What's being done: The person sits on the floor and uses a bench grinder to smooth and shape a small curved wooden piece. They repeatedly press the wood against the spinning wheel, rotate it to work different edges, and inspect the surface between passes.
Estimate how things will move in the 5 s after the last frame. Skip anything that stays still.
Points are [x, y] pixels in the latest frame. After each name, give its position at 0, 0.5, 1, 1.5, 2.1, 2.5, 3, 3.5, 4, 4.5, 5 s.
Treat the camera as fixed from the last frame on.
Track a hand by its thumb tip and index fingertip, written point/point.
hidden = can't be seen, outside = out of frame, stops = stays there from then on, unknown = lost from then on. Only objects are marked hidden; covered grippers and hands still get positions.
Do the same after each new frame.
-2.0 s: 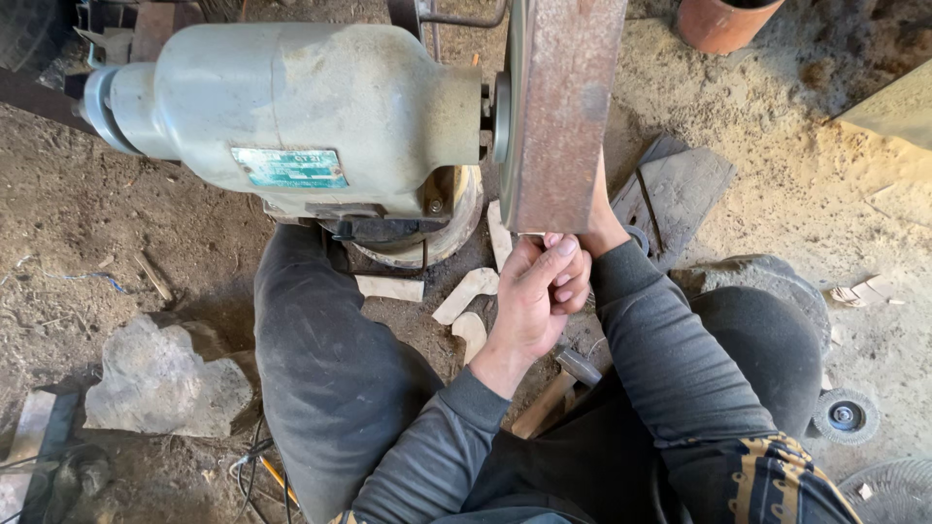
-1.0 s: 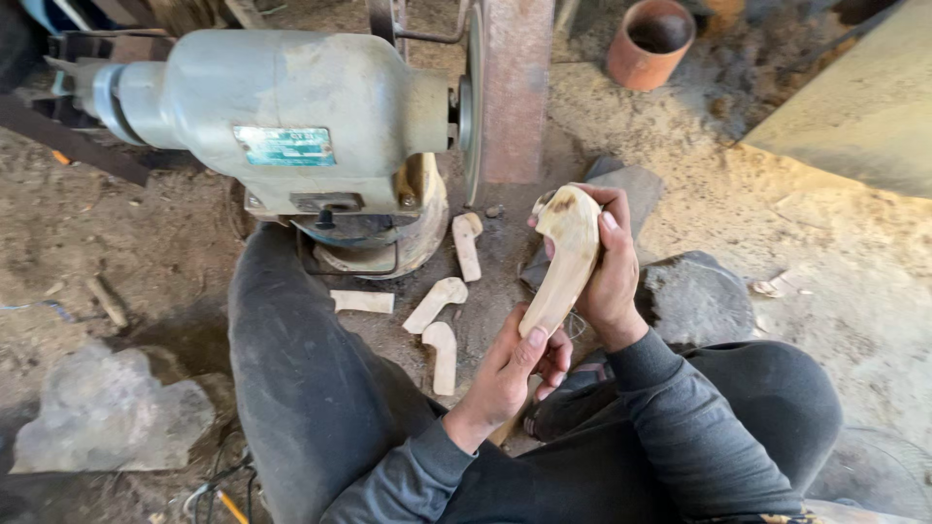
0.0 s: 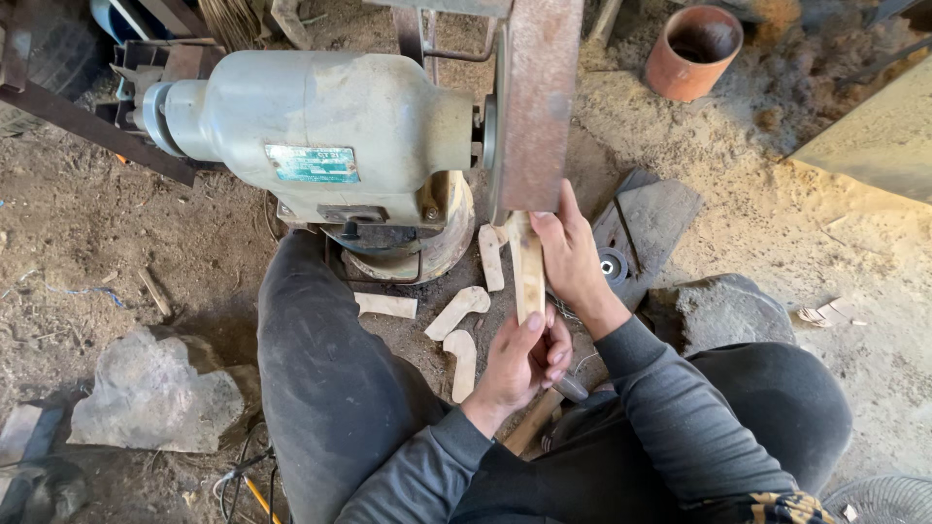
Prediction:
curved wooden handle with dark knot: [527, 259] [522, 247] [537, 263] [555, 281] [647, 331] [584, 284] [527, 259] stops
left hand: [536, 312]/[548, 322] [545, 256]/[542, 271] [544, 229]/[547, 240] [538, 339]/[555, 339] [651, 434]/[614, 369] [612, 346]/[612, 371] [546, 290]/[562, 330] [543, 277]/[558, 312] [551, 294]/[563, 328] [545, 286]/[558, 322] [552, 302]/[563, 328]
right hand: [542, 211]/[538, 185] [533, 181]/[531, 163] [537, 156]/[543, 134] [588, 238]/[558, 206] [722, 279]/[668, 254] [625, 222]/[602, 215] [526, 210]/[529, 192] [513, 206]/[524, 190] [540, 202]/[531, 167] [520, 211]/[528, 198] [546, 201]/[540, 151]

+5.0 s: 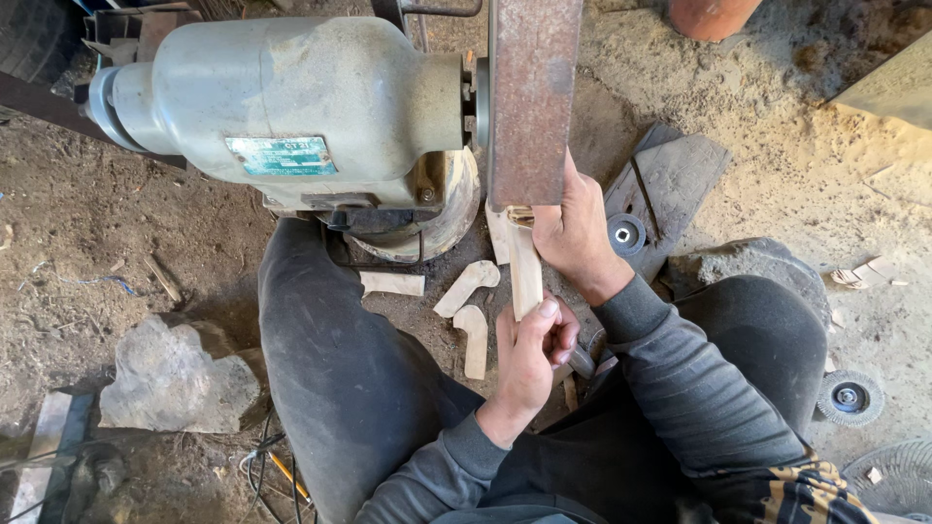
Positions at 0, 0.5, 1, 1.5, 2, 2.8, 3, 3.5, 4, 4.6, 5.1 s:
curved wooden handle with dark knot: [524, 256] [521, 249] [518, 240] [532, 260] [574, 301] [589, 288] [571, 261] [537, 232] [522, 235] [541, 222] [608, 262]
left hand: [548, 300]/[562, 326] [540, 285]/[553, 320] [536, 260]/[546, 296] [568, 316]/[570, 334] [592, 372]/[572, 346] [610, 365]/[594, 331] [598, 326]/[605, 324] [556, 258]/[564, 266] [540, 251]/[548, 246] [553, 255]/[574, 269] [607, 335]/[573, 321]
right hand: [542, 188]/[532, 132] [516, 191]/[521, 172] [507, 178]/[522, 160] [556, 188]/[550, 174] [663, 277]/[609, 231] [641, 231]/[614, 214] [598, 189]/[577, 190] [526, 170]/[571, 99] [552, 112]/[556, 125] [554, 134]/[550, 108] [675, 197]/[582, 184]

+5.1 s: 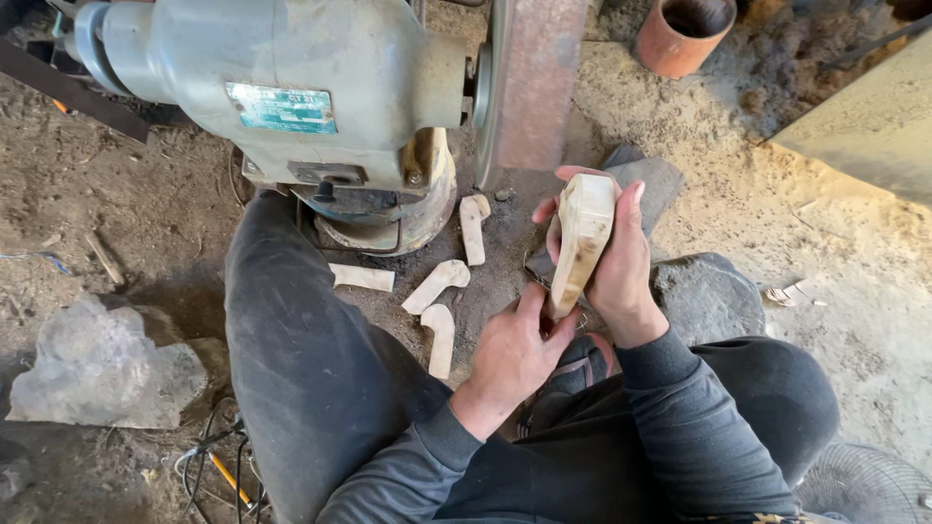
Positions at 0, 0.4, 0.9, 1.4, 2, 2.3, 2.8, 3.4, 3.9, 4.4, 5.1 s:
curved wooden handle with dark knot: [581, 245] [564, 246] [522, 222] [512, 216] [525, 227] [538, 238] [555, 252] [564, 246] [574, 234] [566, 236] [560, 229]
left hand: [577, 315]/[545, 304] [576, 319]/[550, 303] [546, 266]/[561, 285] [517, 228]/[527, 254] [563, 285]/[568, 299] [548, 309]/[552, 328] [526, 308]/[540, 351] [542, 288]/[578, 337] [511, 252]/[552, 260] [522, 265]/[560, 293] [527, 263]/[564, 271]
right hand: [645, 182]/[561, 170] [612, 194]/[563, 181] [540, 181]/[533, 178] [520, 160]/[533, 141] [558, 174]/[524, 162] [638, 192]/[555, 177] [631, 203]/[578, 158] [602, 198]/[581, 155] [653, 172]/[599, 153] [624, 184]/[593, 153] [631, 177]/[597, 164]

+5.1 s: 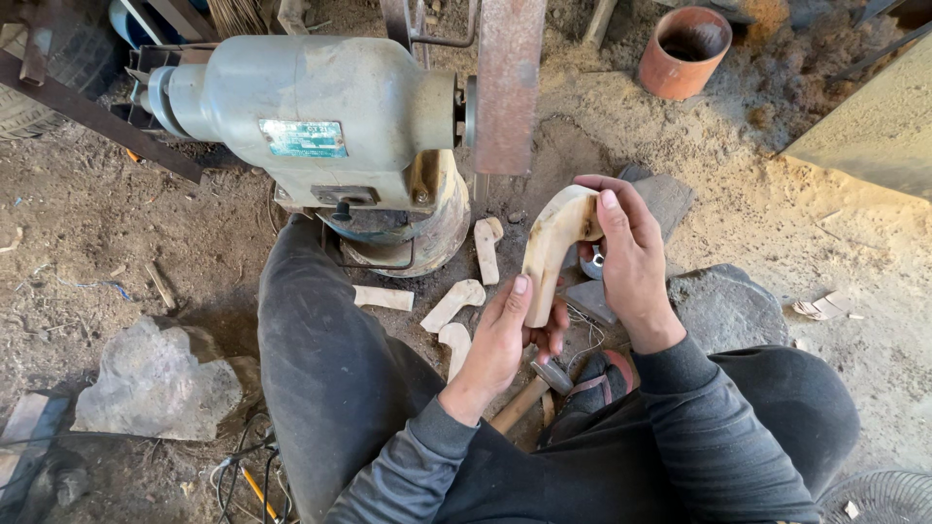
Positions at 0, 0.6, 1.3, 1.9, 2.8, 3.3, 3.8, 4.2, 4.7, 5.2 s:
curved wooden handle with dark knot: [549, 245] [534, 248] [540, 239] [510, 231] [527, 244] [556, 264] [568, 261] [539, 236] [510, 235] [491, 239]
left hand: [518, 276]/[557, 285] [492, 269]/[547, 285] [552, 268]/[538, 247] [529, 257]/[530, 243] [533, 286]/[527, 291] [571, 306]/[563, 276] [597, 296]/[591, 291] [562, 257]/[564, 260] [513, 253]/[518, 266] [467, 244]/[481, 257]
right hand: [609, 194]/[579, 185] [604, 203]/[572, 184] [578, 242]/[571, 191] [526, 203]/[520, 180] [558, 217]/[553, 185] [580, 255]/[574, 218] [572, 212]/[560, 205] [529, 182]/[517, 177] [531, 176]/[529, 170] [518, 182]/[523, 170]

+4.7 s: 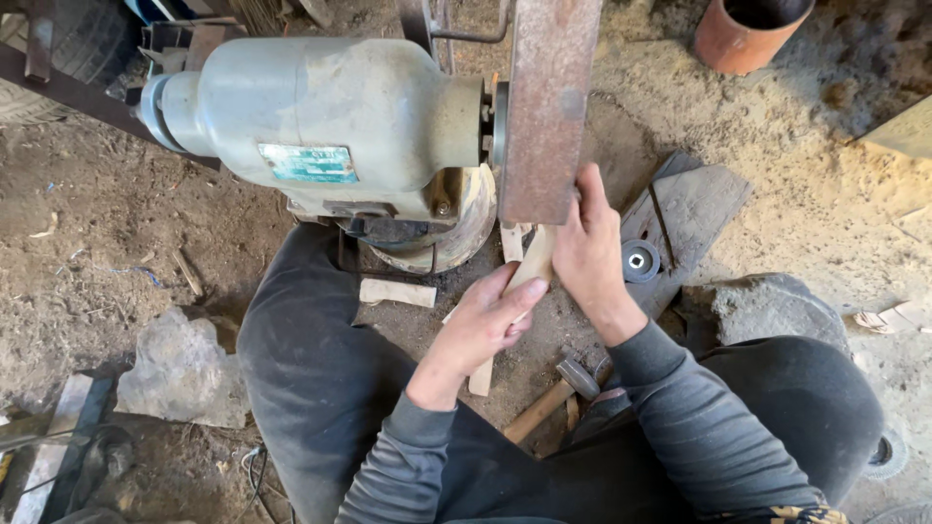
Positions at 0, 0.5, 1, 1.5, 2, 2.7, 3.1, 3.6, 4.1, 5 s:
curved wooden handle with dark knot: [537, 256] [516, 259] [505, 256] [531, 261] [511, 258] [536, 271] [576, 291] [607, 278] [651, 259] [597, 174]
left hand: [539, 282]/[545, 289] [489, 267]/[503, 276] [473, 252]/[486, 271] [510, 280]/[517, 280] [474, 257]/[492, 281] [519, 289]/[521, 299] [550, 328]/[545, 312] [615, 348]/[609, 272] [636, 277]/[644, 240] [580, 193]/[589, 220]
right hand: [564, 189]/[562, 181] [549, 196]/[555, 182] [555, 214]/[559, 188] [548, 180]/[541, 146] [550, 196]/[554, 173] [552, 180]/[536, 147] [639, 240]/[596, 224] [596, 305]/[613, 262] [702, 207]/[684, 200] [616, 104]/[615, 121]

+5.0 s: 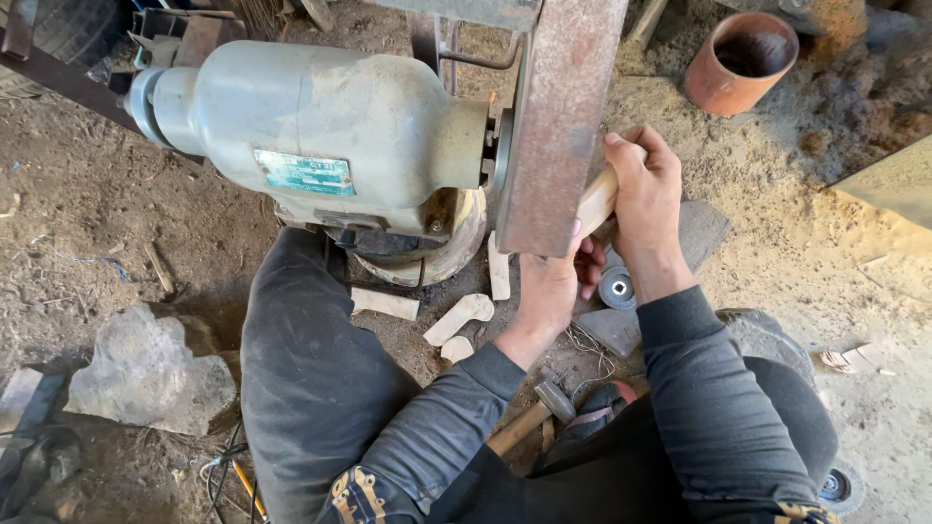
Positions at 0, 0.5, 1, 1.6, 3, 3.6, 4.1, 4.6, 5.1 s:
curved wooden handle with dark knot: [591, 205] [588, 233] [586, 214] [591, 258] [595, 251] [590, 236] [589, 244] [568, 265] [555, 263]
left hand: [573, 223]/[581, 250] [546, 222]/[569, 256] [563, 223]/[569, 256] [570, 236]/[586, 246] [579, 240]/[586, 235] [594, 242]/[595, 223] [575, 235]/[589, 229] [570, 242]/[578, 244] [571, 265]/[582, 259]
right hand: [613, 138]/[611, 155] [646, 191]/[638, 210] [619, 154]/[616, 172] [635, 227]/[624, 253] [627, 215]/[634, 243] [627, 195]/[634, 215] [625, 211]/[628, 233] [607, 252]/[609, 278] [632, 234]/[605, 249]

